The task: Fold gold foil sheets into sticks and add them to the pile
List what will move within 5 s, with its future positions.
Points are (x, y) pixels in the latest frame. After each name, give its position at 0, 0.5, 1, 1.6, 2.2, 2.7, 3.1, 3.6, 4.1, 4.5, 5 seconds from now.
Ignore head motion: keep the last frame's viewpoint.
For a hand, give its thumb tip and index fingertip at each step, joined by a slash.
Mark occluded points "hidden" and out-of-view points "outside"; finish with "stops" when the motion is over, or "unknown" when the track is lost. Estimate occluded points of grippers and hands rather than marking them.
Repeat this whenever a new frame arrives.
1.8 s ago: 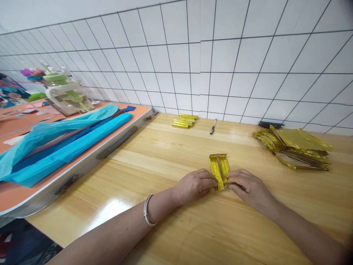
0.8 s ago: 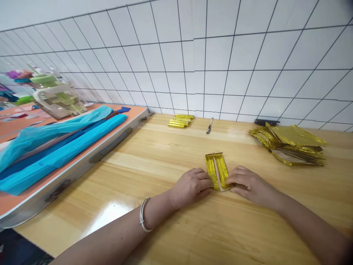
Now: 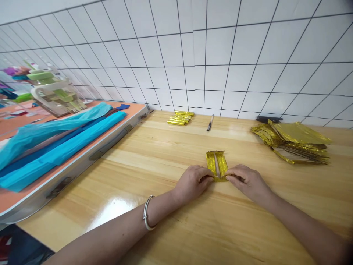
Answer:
left hand: (212, 179)/(214, 178) (213, 179)/(213, 178) (215, 180)/(208, 186) (216, 179)/(209, 179) (218, 192)/(221, 184) (213, 189)/(217, 187) (206, 187)/(218, 186) (204, 177)/(213, 177) (204, 182)/(215, 181) (209, 185)/(215, 173) (208, 183)/(216, 178)
right hand: (229, 177)/(225, 176) (230, 179)/(225, 173) (229, 180)/(228, 182) (228, 178)/(229, 178) (227, 179)/(227, 177) (231, 178)/(227, 174) (234, 177)/(229, 173) (235, 177)/(229, 177) (234, 179)/(230, 178) (233, 180)/(227, 170) (231, 181)/(224, 172)

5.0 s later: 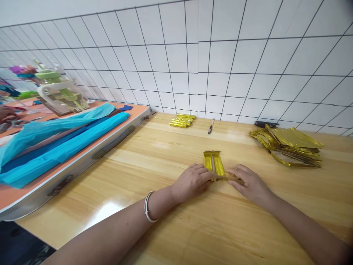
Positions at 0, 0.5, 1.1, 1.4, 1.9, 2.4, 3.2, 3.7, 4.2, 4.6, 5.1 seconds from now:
partly folded gold foil sheet: (213, 165) (216, 170) (216, 169) (216, 168) (216, 167) (215, 167) (213, 166) (213, 167) (212, 167) (211, 171) (212, 174)
left hand: (210, 182)/(218, 177) (209, 185)/(214, 186) (207, 183)/(210, 184) (208, 181)/(209, 181) (208, 176)/(205, 178) (209, 173)/(203, 177) (208, 181)/(215, 182) (207, 193)/(211, 192) (210, 188)/(212, 187) (216, 200)/(224, 201) (197, 187)/(205, 164)
right hand: (232, 181)/(225, 172) (232, 188)/(222, 185) (227, 189)/(221, 188) (227, 186)/(223, 186) (226, 181)/(228, 187) (224, 179)/(228, 184) (224, 178)/(224, 174) (226, 188)/(221, 183) (231, 185)/(222, 179) (227, 198)/(219, 177) (229, 194)/(220, 177)

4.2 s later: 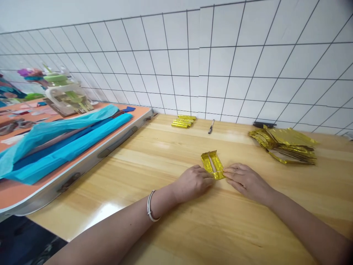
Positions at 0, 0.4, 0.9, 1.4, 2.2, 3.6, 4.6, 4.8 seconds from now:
partly folded gold foil sheet: (212, 165) (211, 168) (212, 171) (214, 167) (214, 166) (211, 176) stops
left hand: (211, 183)/(212, 184) (216, 194)/(225, 194) (198, 183)/(206, 161) (205, 174)/(211, 161) (199, 162)/(210, 157) (203, 194)/(207, 193) (208, 189)/(207, 188) (208, 190)/(210, 190)
right hand: (231, 181)/(222, 176) (227, 193)/(220, 174) (229, 190)/(221, 174) (227, 182)/(220, 169) (232, 175)/(228, 160) (223, 192)/(216, 191) (219, 186)/(220, 188) (217, 192)/(215, 188)

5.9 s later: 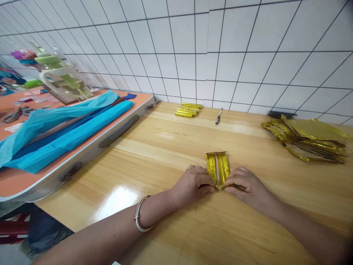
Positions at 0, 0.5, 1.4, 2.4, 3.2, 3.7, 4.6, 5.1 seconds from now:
left hand: (215, 189)/(215, 189) (215, 188)/(213, 190) (213, 184)/(206, 186) (220, 194)/(223, 192) (217, 197)/(224, 190) (219, 197)/(225, 192) (198, 190)/(209, 184) (200, 193)/(210, 188)
right hand: (227, 189)/(224, 188) (227, 189)/(228, 191) (228, 184)/(230, 188) (229, 185)/(227, 182) (232, 185)/(230, 179) (234, 199)/(225, 184) (227, 209)/(220, 187) (229, 204)/(222, 185)

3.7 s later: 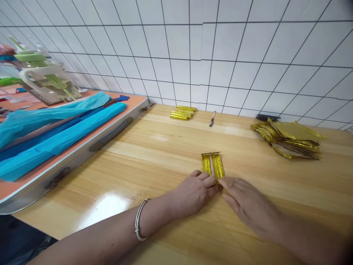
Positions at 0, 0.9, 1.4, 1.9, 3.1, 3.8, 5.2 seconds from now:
left hand: (214, 194)/(220, 189) (195, 189)/(204, 183) (197, 191)/(205, 187) (195, 192)/(206, 187) (194, 193)/(206, 189) (193, 193)/(205, 189) (199, 207)/(209, 191)
right hand: (227, 195)/(219, 182) (221, 206)/(215, 185) (224, 201)/(216, 183) (211, 189)/(208, 190) (209, 185)/(211, 191) (211, 186)/(212, 189) (228, 184)/(229, 189)

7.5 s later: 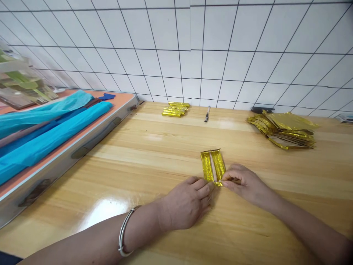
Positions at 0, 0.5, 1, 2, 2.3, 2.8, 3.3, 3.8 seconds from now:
left hand: (212, 209)/(211, 202) (212, 208)/(212, 200) (212, 208)/(212, 200) (212, 208)/(219, 190) (213, 208)/(221, 189) (210, 206)/(221, 189) (210, 208)/(220, 190) (204, 208)/(219, 190)
right hand: (224, 183)/(225, 186) (222, 184)/(224, 185) (222, 181)/(224, 186) (222, 181)/(223, 182) (221, 181)/(223, 182) (224, 181)/(222, 179) (238, 185)/(230, 177) (229, 212)/(220, 186)

